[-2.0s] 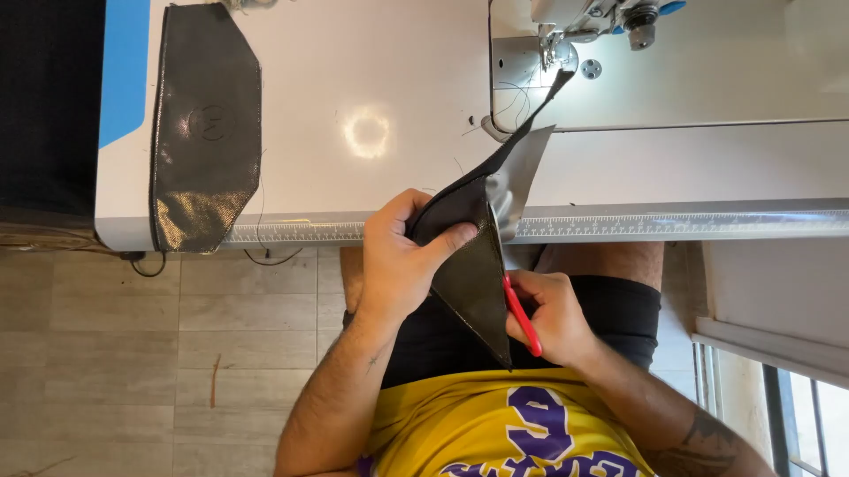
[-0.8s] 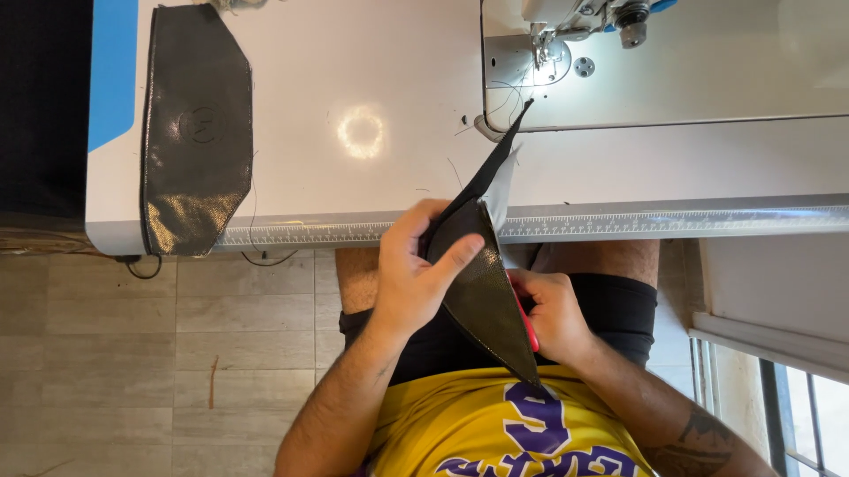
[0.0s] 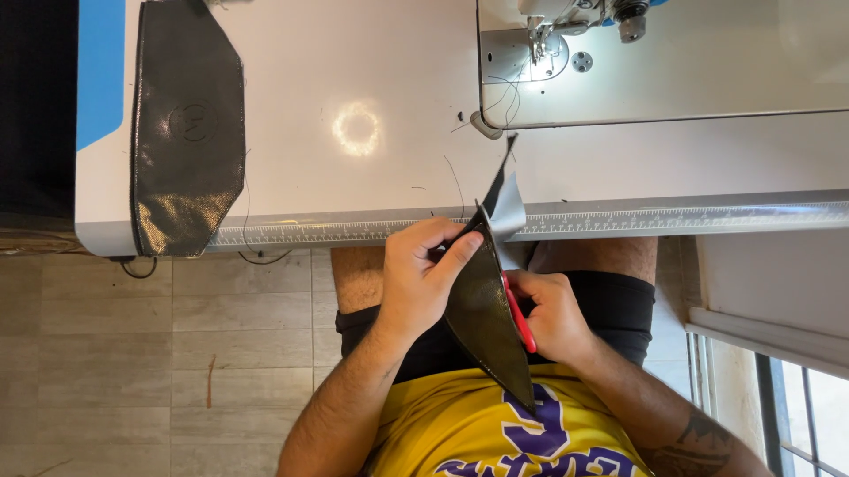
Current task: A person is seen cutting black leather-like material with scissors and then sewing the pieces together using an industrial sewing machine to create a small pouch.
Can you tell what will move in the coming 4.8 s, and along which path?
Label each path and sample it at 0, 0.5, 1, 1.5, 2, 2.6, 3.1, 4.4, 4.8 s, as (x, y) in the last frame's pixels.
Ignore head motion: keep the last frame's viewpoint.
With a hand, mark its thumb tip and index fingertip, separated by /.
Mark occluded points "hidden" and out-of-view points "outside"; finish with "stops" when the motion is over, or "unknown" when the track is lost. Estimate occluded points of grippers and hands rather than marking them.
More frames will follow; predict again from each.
red-handled scissors: (507, 286) (506, 285) (509, 286) (509, 285) (512, 300) (512, 297) (623, 224) (757, 100) (762, 90)
small curved black leather piece: (484, 311) (488, 324) (494, 332) (481, 340) (466, 347) (467, 352) (459, 322) (437, 264) (494, 319)
left hand: (478, 231)/(476, 246) (477, 234)/(484, 237) (484, 243)/(490, 248) (490, 253)/(490, 260) (487, 273)/(480, 280) (490, 279)/(482, 286) (454, 245)/(456, 247) (396, 241)/(388, 227) (463, 307)/(456, 295)
right hand: (485, 311)/(490, 296) (511, 310)/(501, 302) (507, 301)/(496, 301) (501, 310)/(499, 292) (502, 321)/(520, 325) (500, 322)/(519, 320) (578, 263)/(598, 228) (751, 157)/(802, 102) (493, 307)/(489, 260)

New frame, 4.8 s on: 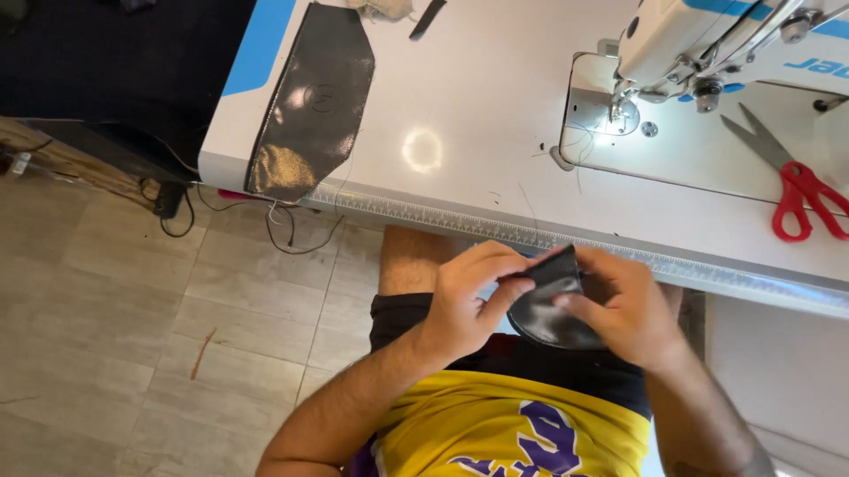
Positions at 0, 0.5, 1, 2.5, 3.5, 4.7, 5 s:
red-handled scissors: (792, 174) (792, 174) (792, 174) (792, 174) (792, 174) (791, 183) (753, 208)
small curved black leather piece: (553, 302) (549, 318) (597, 363) (549, 362) (544, 368) (494, 383) (490, 380)
large black leather panel with embossed logo: (312, 102) (310, 100) (26, 83) (439, 387) (438, 398) (414, 398) (411, 396)
left hand: (539, 277)/(534, 266) (256, 168)/(198, 179) outside (528, 319)/(540, 276) (532, 321)/(554, 283) (494, 319)/(492, 316) (480, 309)/(483, 309)
right hand: (547, 299)/(550, 260) (558, 294)/(569, 288) (639, 332)/(641, 336) (536, 328)/(540, 322) (539, 331)/(541, 334) (770, 223)/(795, 195) (757, 256)/(763, 217)

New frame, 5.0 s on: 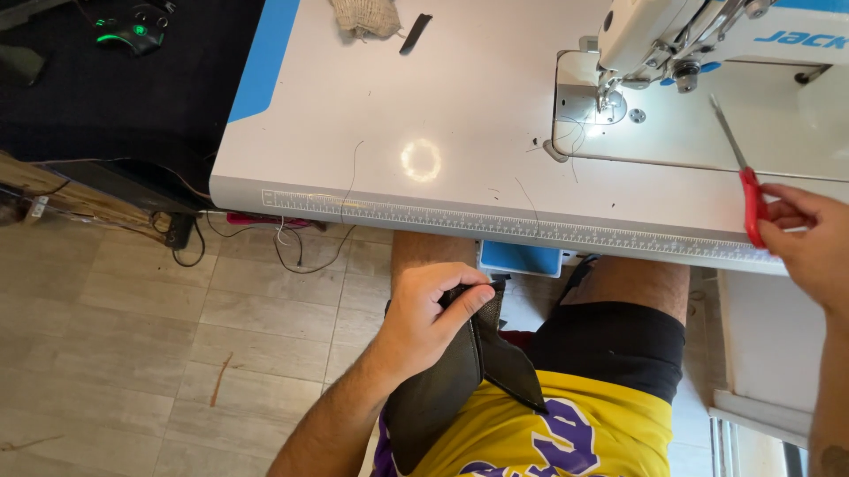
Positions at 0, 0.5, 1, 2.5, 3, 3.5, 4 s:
red-handled scissors: (748, 179) (548, 289) (533, 307) (545, 316) (739, 187) (738, 147) (756, 143)
small curved black leather piece: (507, 355) (515, 352) (516, 348) (522, 362) (498, 330) (523, 329) (562, 317)
large black leather panel with embossed logo: (432, 384) (443, 376) (449, 372) (453, 379) (431, 368) (449, 371) (475, 360)
left hand: (491, 289)/(494, 290) (508, 273)/(514, 275) (502, 267)/(506, 274) (515, 287)/(518, 300) (470, 269)/(475, 271) (514, 267)/(518, 269) (549, 281)/(559, 259)
right hand: (758, 224)/(758, 186) (532, 352)/(530, 292) (515, 372)/(506, 300) (518, 347)/(523, 318) (709, 228)/(765, 188) (737, 186)/(742, 168) (557, 279)/(554, 275)

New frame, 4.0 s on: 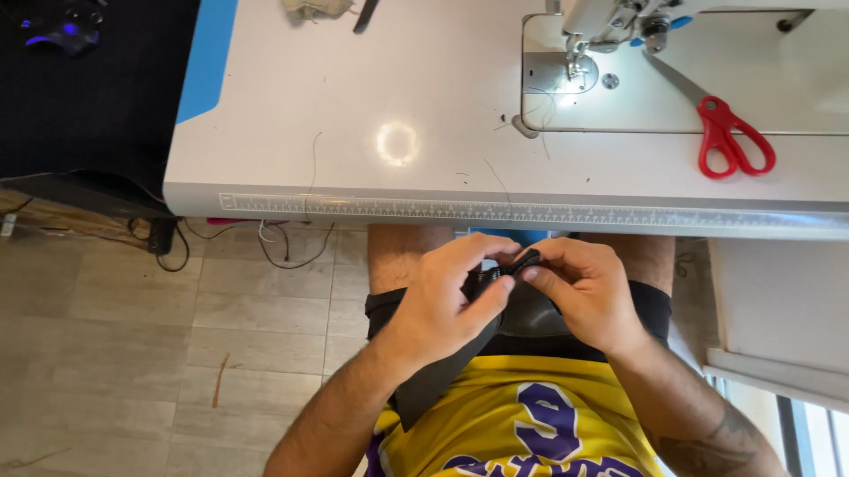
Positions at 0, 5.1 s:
large black leather panel with embossed logo: (435, 363) (554, 289)
left hand: (509, 274)/(518, 251) (588, 299)/(591, 285)

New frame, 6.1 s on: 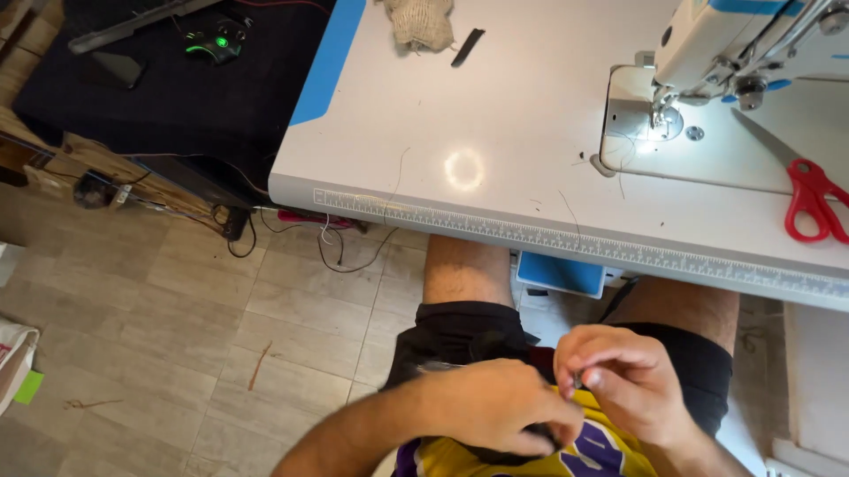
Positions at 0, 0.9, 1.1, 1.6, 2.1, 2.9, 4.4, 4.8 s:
small curved black leather piece: hidden (539, 450) (539, 450) (539, 450) (539, 450) (539, 450) (545, 392) (593, 344)
large black leather panel with embossed logo: (478, 431) (443, 409) (438, 412) (439, 445) (450, 456) (448, 460) (464, 378) (473, 377)
metal zipper slider: (578, 380) hidden hidden hidden (547, 386) (537, 397) (530, 317) (545, 327)
left hand: (546, 446)/(564, 444) (586, 474)/(567, 472) outside (507, 374)/(506, 385) (541, 405)/(535, 392) (535, 400)/(534, 409) (526, 321)/(531, 325) (544, 326)/(548, 325)
right hand: (589, 371)/(572, 366) (543, 396)/(538, 404) (544, 397)/(540, 407) (536, 388)/(530, 396) (551, 381)/(540, 379) (543, 389)/(536, 385) (561, 393)/(552, 398) (567, 317)/(553, 306)

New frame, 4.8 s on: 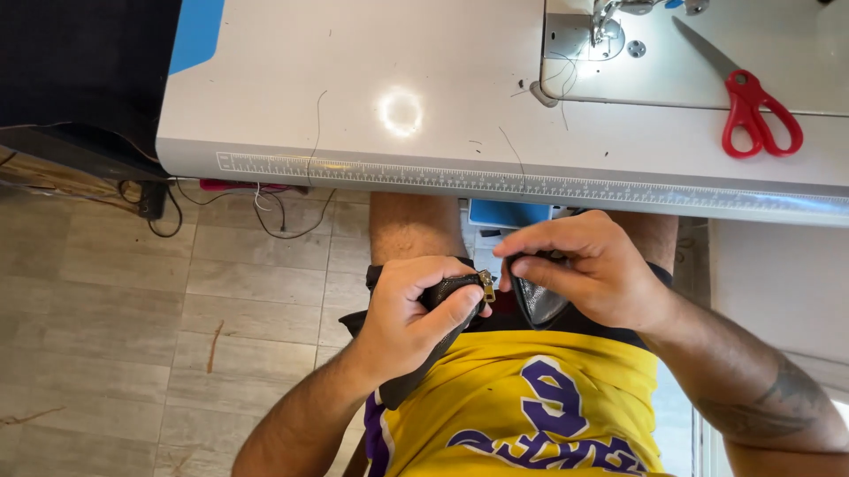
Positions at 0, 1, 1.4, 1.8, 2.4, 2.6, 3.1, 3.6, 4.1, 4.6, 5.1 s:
small curved black leather piece: (539, 294) (569, 259) (561, 264) (557, 265) (555, 266) (554, 267) (556, 265) (558, 261) (561, 251) (554, 260) (483, 246)
large black leather panel with embossed logo: (414, 351) (416, 346) (419, 344) (423, 345) (424, 345) (423, 344) (423, 343) (423, 344) (424, 347) (418, 347) (417, 332)
metal zipper slider: (487, 285) (495, 288) (494, 288) (491, 291) (493, 294) (491, 293) (492, 287) (496, 290) (501, 301) (492, 300) (477, 281)
left hand: (486, 285)/(490, 282) (489, 290)/(494, 290) (485, 279)/(494, 282) (481, 283)/(490, 293) (484, 287)/(487, 300) (486, 282)/(490, 296) (487, 286)/(488, 302) (492, 291)/(484, 306) (498, 297)/(490, 311) (491, 290)/(485, 301) (473, 282)/(467, 296)
right hand: (510, 269)/(495, 259) (506, 281)/(479, 275) (502, 284)/(475, 270) (501, 284)/(472, 270) (501, 290)/(473, 272) (503, 288)/(479, 274) (504, 283)/(482, 271) (505, 284)/(483, 275) (508, 296)/(490, 291) (496, 292)/(482, 291) (473, 308)/(481, 276)

